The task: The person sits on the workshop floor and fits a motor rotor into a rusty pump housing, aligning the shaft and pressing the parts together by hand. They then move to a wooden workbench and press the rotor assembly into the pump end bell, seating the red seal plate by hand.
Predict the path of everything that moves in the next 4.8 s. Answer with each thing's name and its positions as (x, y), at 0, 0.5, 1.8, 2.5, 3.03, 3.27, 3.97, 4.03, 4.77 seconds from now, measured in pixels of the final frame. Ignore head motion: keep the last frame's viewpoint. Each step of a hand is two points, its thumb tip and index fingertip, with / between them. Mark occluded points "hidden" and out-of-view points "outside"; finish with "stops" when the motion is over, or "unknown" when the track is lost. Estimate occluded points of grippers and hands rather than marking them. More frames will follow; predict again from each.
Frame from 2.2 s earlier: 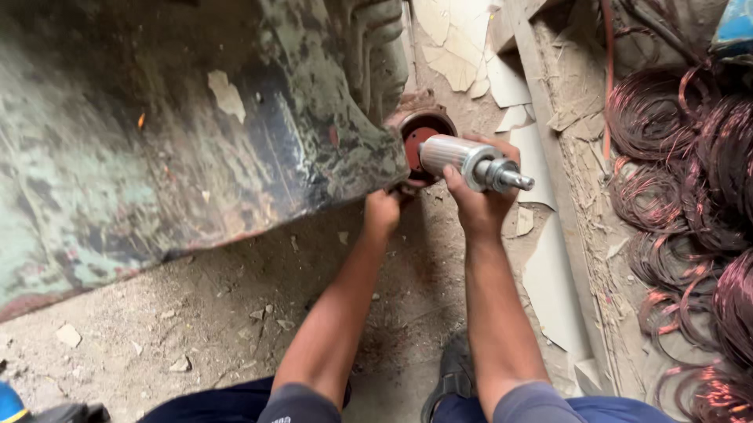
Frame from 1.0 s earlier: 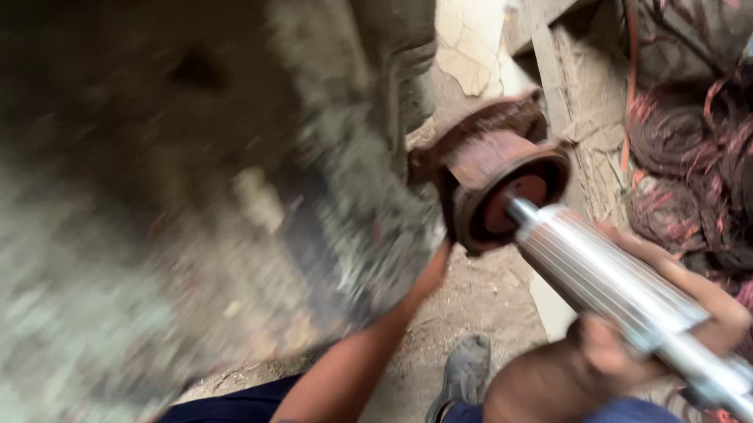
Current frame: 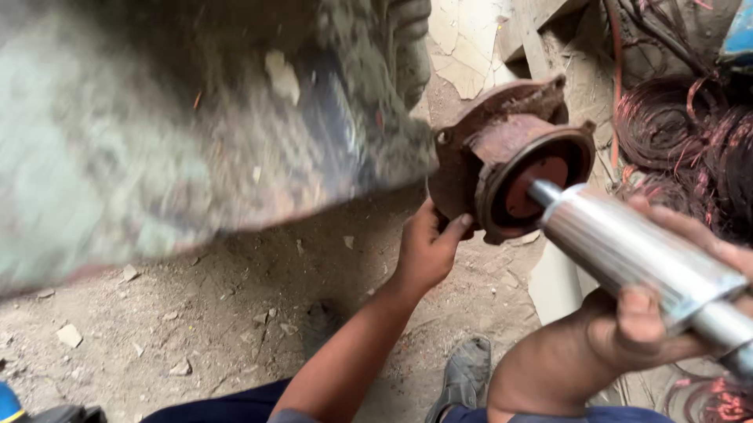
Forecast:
silver motor rotor with shaft: (635, 258) (462, 167) (573, 222) (571, 214) (617, 264) (674, 323) (637, 344) (617, 342) (562, 288)
rusty pump housing: (512, 162) (422, 149) (498, 320) (480, 338) (471, 273) (489, 277) (501, 311) (500, 314) (474, 344)
left hand: (462, 217)/(454, 203) (410, 174)/(406, 159) outside/(526, 310) outside/(499, 374) (459, 324)/(439, 297) (423, 296)/(444, 293) (465, 286)/(432, 225) (491, 320)/(444, 219) (505, 350)/(524, 286)
right hand: (603, 269)/(721, 244) (448, 174)/(490, 153) (611, 201)/(563, 198) (617, 191)/(549, 189) (695, 278)/(692, 222) (741, 363)/outside (654, 376)/(750, 289) (628, 370)/(725, 287) (585, 281)/(639, 231)

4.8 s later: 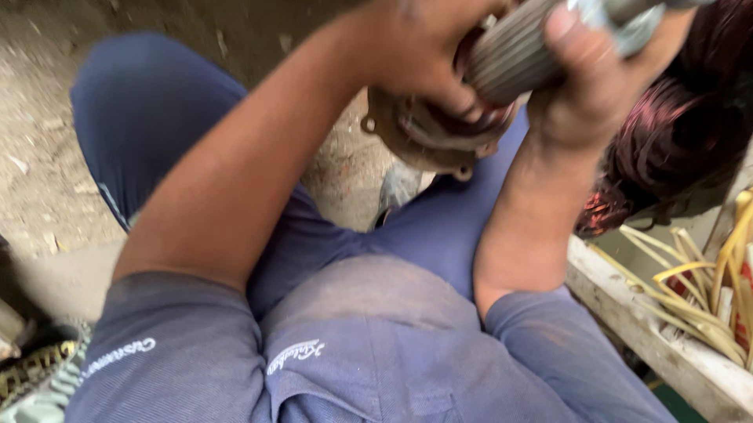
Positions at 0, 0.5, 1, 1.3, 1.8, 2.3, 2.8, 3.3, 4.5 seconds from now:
silver motor rotor with shaft: (541, 45) (535, 45) (530, 46) (517, 28) (464, 25) (403, 65) (424, 54) (452, 45) outside
rusty pump housing: (438, 115) (434, 117) (444, 105) (438, 96) (410, 60) (402, 6) (383, 23) (387, 19) outside
left hand: (470, 115)/(500, 50) (481, 102)/(488, 75) (540, 23)/(534, 31) outside outside outside/(403, 30) (422, 15)/(423, 37) outside outside

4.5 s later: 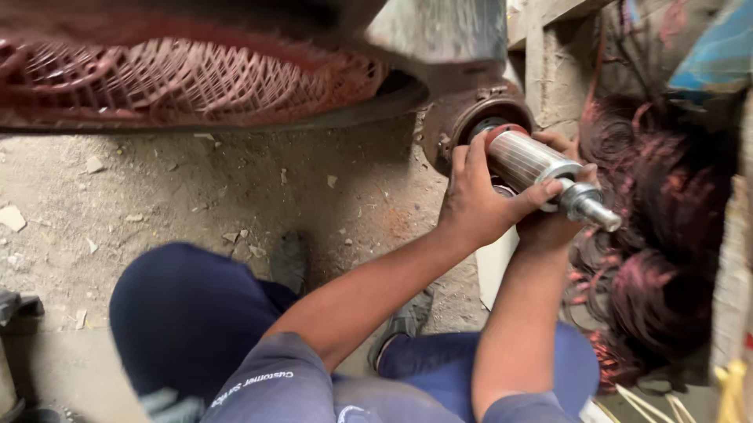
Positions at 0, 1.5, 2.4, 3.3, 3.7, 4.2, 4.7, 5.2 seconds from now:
silver motor rotor with shaft: (529, 167) (460, 112) (468, 128) (506, 162) (459, 117) (468, 107) (508, 135) (501, 136)
rusty pump housing: (474, 129) (443, 77) (438, 101) (472, 101) (427, 96) (443, 84) (471, 86) (460, 102)
left hand: (546, 194)/(492, 132) (482, 122)/(450, 76) (477, 151)/(448, 113) (496, 173)/(460, 113) (469, 120)/(446, 87) (476, 102)/(456, 77) (513, 146)/(479, 92) (501, 154)/(473, 108)
right hand: (594, 169)/(539, 138) (481, 112)/(460, 91) (507, 128)/(473, 113) (526, 151)/(489, 120) (489, 118)/(462, 99) (503, 110)/(469, 70) (529, 149)/(492, 100) (546, 153)/(504, 109)

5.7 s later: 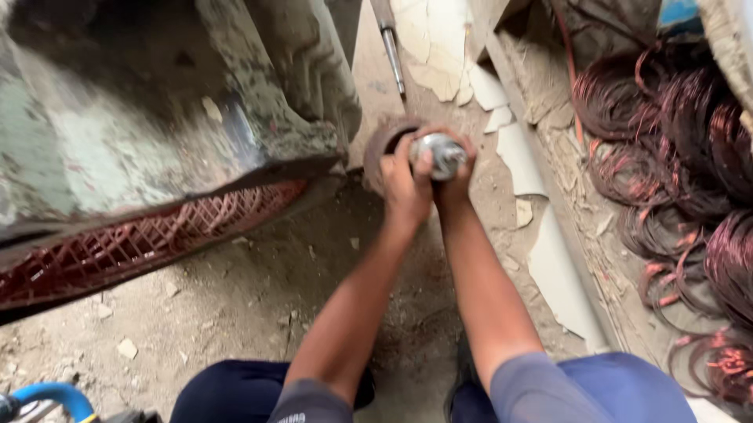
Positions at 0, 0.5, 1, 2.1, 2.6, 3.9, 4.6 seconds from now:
silver motor rotor with shaft: (433, 154) (427, 150) (467, 179) (439, 146) (423, 129) (494, 194) (528, 193)
rusty pump housing: (398, 150) (399, 132) (419, 135) (398, 147) (391, 137) (436, 248) (458, 236)
left hand: (439, 154)/(416, 130) (416, 136)/(408, 113) (461, 180)/(428, 141) (436, 150)/(420, 127) (415, 134)/(408, 121) (378, 189)/(391, 196) (424, 239)/(433, 225)
right hand: (458, 149)/(433, 134) (445, 136)/(416, 125) (486, 171)/(448, 148) (468, 123)/(437, 129) (436, 113)/(413, 109) (500, 183)/(494, 160) (556, 186)/(528, 159)

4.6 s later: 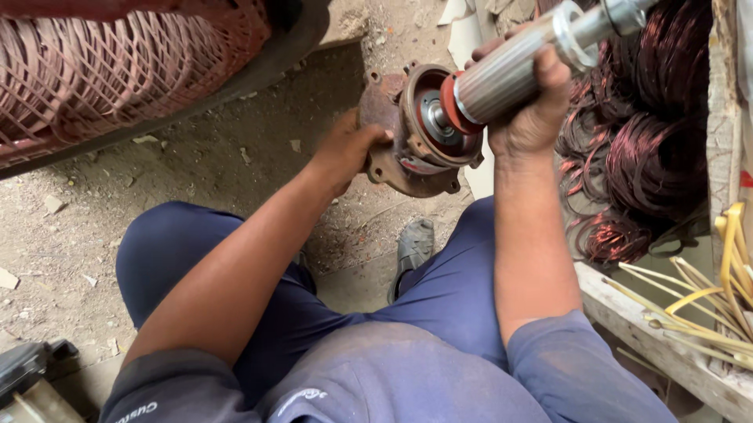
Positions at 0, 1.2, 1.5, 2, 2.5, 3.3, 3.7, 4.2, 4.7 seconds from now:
silver motor rotor with shaft: (515, 71) (490, 80) (493, 87) (498, 77) (488, 68) (575, 94) (531, 78) (532, 98) (524, 106)
rusty pump housing: (419, 129) (413, 123) (426, 125) (415, 143) (397, 139) (409, 136) (407, 154) (404, 165) (402, 174)
left hand: (386, 131)/(392, 117) (380, 133)/(380, 114) (385, 114)/(387, 126) (383, 137)/(384, 145) (388, 148)/(366, 152) (356, 143)/(379, 140) (370, 171)/(396, 166) (356, 194)/(372, 182) (356, 196)/(372, 193)
right hand: (553, 58)/(516, 33) (500, 87)/(489, 47) (498, 95)/(498, 48) (536, 56)/(496, 43) (534, 45)/(483, 40) (698, 119)/(575, 54) (641, 64)/(526, 52) (608, 106)/(511, 82) (584, 105)/(500, 87)

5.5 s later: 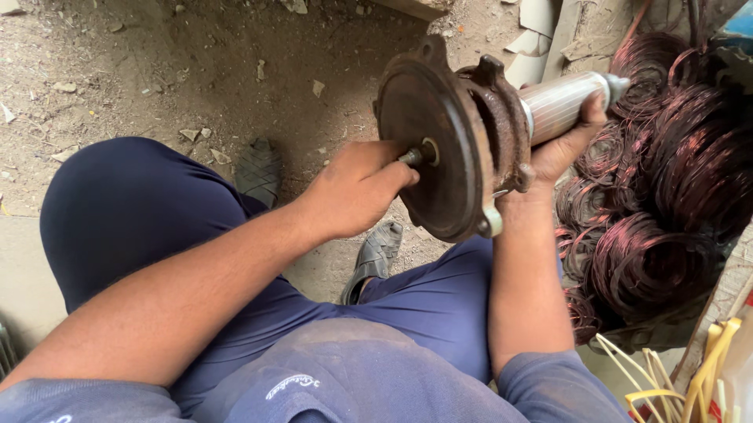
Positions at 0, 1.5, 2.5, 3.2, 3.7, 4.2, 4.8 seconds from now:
silver motor rotor with shaft: (562, 107) (547, 90) (548, 81) (553, 87) (585, 120) (545, 128) (458, 128)
rusty pump housing: (453, 141) (457, 148) (491, 179) (489, 185) (418, 160) (393, 126) (420, 158)
left hand: (409, 173)/(403, 173) (411, 203)/(413, 195) (456, 237)/(446, 247) (431, 227)/(450, 237) (390, 144)/(410, 152) (351, 94)/(372, 107) (405, 126)/(405, 145)
right hand: (608, 100)/(554, 77) (588, 84)/(529, 73) (591, 82)/(524, 75) (597, 89)/(530, 83) (647, 125)/(589, 83) (546, 160)/(555, 86) (425, 136)/(465, 102)

